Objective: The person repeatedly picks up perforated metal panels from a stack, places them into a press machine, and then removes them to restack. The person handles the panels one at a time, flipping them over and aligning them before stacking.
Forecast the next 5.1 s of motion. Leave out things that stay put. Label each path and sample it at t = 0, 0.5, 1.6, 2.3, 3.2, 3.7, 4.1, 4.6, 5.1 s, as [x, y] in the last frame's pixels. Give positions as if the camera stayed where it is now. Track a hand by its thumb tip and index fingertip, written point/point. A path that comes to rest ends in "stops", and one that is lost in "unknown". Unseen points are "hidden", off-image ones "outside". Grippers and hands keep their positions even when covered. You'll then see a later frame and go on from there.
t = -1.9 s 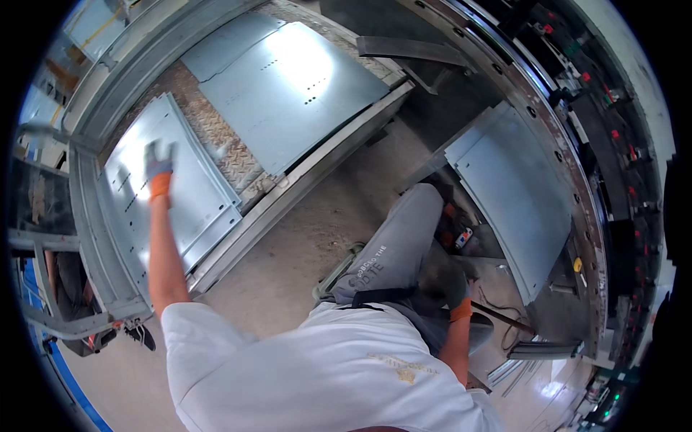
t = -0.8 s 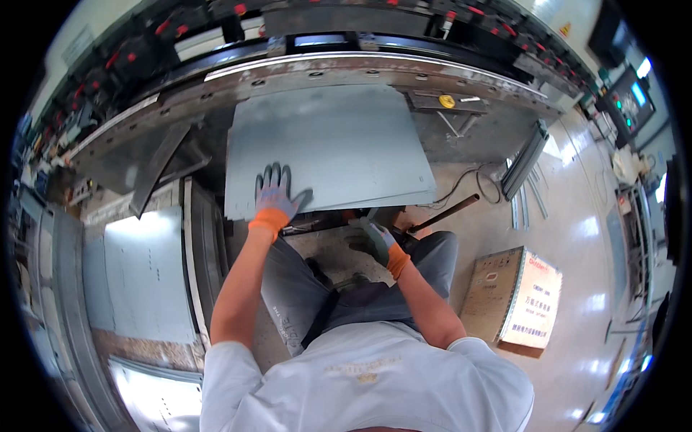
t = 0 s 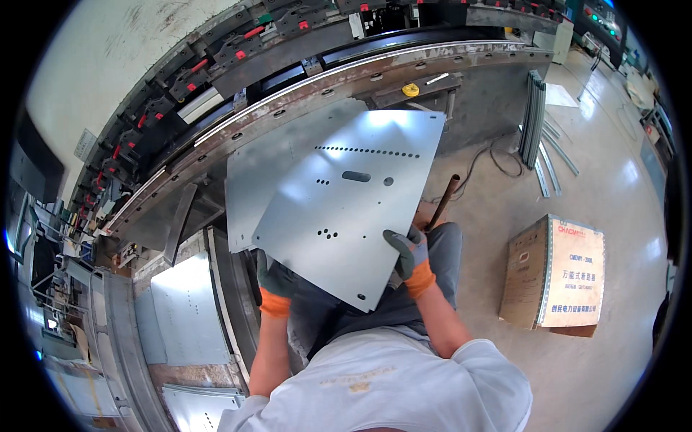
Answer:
perforated metal panel: [348, 200] [302, 156] [292, 145] [292, 146] [255, 72] [265, 60] [268, 62] [267, 65] [269, 82]
left hand: [263, 252]/[278, 241] [259, 236]/[259, 223] [274, 202]/[282, 197] [274, 204]/[283, 197] [193, 159]/[230, 131] [143, 128]/[188, 101] [151, 118]/[193, 106] [167, 110]/[203, 100] [203, 130]/[205, 119]
right hand: [388, 236]/[386, 227] [381, 152]/[371, 151] [380, 168]/[379, 157] [380, 169]/[379, 158] [383, 167]/[363, 153] [390, 188]/[376, 175] [384, 193]/[372, 183] [384, 193]/[373, 186] [378, 197]/[368, 189]

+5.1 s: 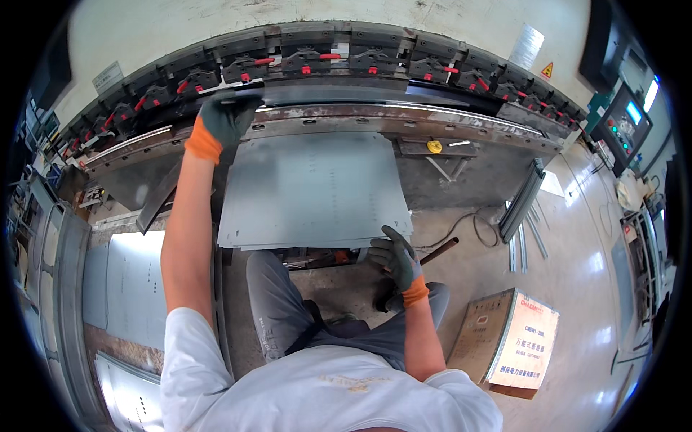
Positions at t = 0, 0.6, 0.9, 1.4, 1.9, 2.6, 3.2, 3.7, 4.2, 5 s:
perforated metal panel: [333, 95] [403, 177] [411, 179] [333, 154] [333, 147] [333, 146] [335, 146] [333, 143] [356, 86] [345, 87]
left hand: [250, 112]/[257, 102] [345, 180]/[367, 180] [329, 159]/[343, 158] [276, 200]/[279, 190] [283, 190]/[292, 184] [283, 188]/[293, 182] [281, 189]/[291, 184] [283, 182]/[294, 180] [256, 63]/[286, 79] [236, 85]/[263, 86]
right hand: [399, 242]/[386, 230] [431, 258]/[431, 246] [444, 255]/[446, 243] [409, 207]/[408, 192] [413, 191]/[410, 184] [413, 190]/[411, 182] [411, 189]/[410, 181] [420, 182]/[412, 175] [412, 213]/[397, 206] [394, 234]/[383, 230]

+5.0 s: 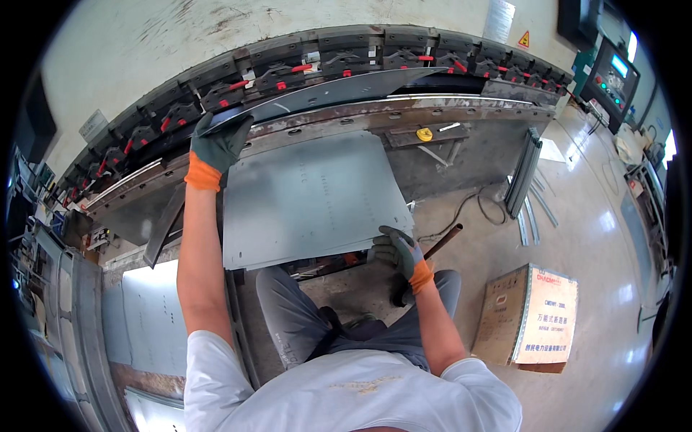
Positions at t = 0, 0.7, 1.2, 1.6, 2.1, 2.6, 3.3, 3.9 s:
perforated metal panel: [319, 94] [310, 100] [349, 166] [380, 188] [309, 189] [312, 178] stops
left hand: [211, 113]/[239, 109] [216, 114]/[239, 110] [302, 224]/[297, 210] [300, 195]/[308, 191] [252, 252]/[257, 241] [266, 243]/[273, 233] stops
right hand: [394, 233]/[383, 229] [394, 232]/[381, 230] [384, 238]/[367, 226] [415, 252]/[416, 245] [392, 220]/[386, 214] [405, 189]/[398, 189] stops

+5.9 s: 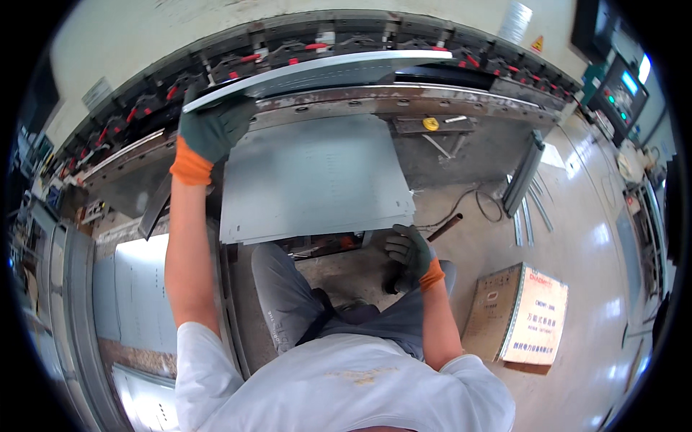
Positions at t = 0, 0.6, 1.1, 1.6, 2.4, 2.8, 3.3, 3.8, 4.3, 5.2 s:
perforated metal panel: [314, 76] [321, 75] [325, 116] [339, 147] [388, 172] [365, 176] [323, 141] [325, 128] stops
left hand: [193, 89]/[234, 84] [241, 114]/[252, 96] [208, 138]/[226, 131] [241, 186]/[253, 183] [285, 151]/[299, 150] [254, 181]/[270, 178] [229, 191]/[248, 181] [237, 178]/[252, 169] stops
right hand: [413, 228]/[396, 227] [405, 234]/[391, 233] [400, 237]/[384, 236] [386, 249]/[369, 238] [429, 248]/[428, 244] [432, 241]/[427, 239] [426, 162]/[419, 161] [439, 147]/[431, 139] [435, 155]/[433, 148] [437, 152]/[434, 145]

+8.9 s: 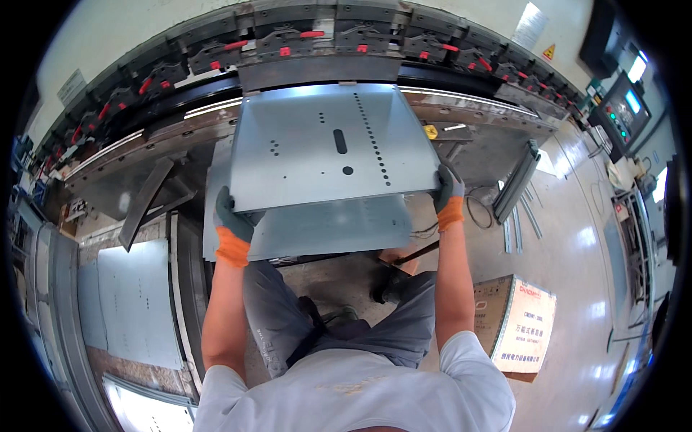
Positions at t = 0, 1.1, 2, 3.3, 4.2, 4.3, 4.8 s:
perforated metal panel: [328, 140] [329, 140] [347, 79] [377, 74] [359, 121] [349, 121] [239, 224]
left hand: [224, 189]/[242, 185] [224, 187]/[242, 182] [219, 117]/[210, 104] [315, 79]/[319, 52] [305, 153]/[324, 123] [295, 150]/[311, 120] [200, 267]/[194, 243]
right hand: [442, 167]/[441, 161] [443, 166]/[442, 159] [469, 211]/[455, 200] [429, 268]/[416, 264] [429, 269]/[417, 265] [429, 268]/[417, 265] [428, 270]/[411, 266]

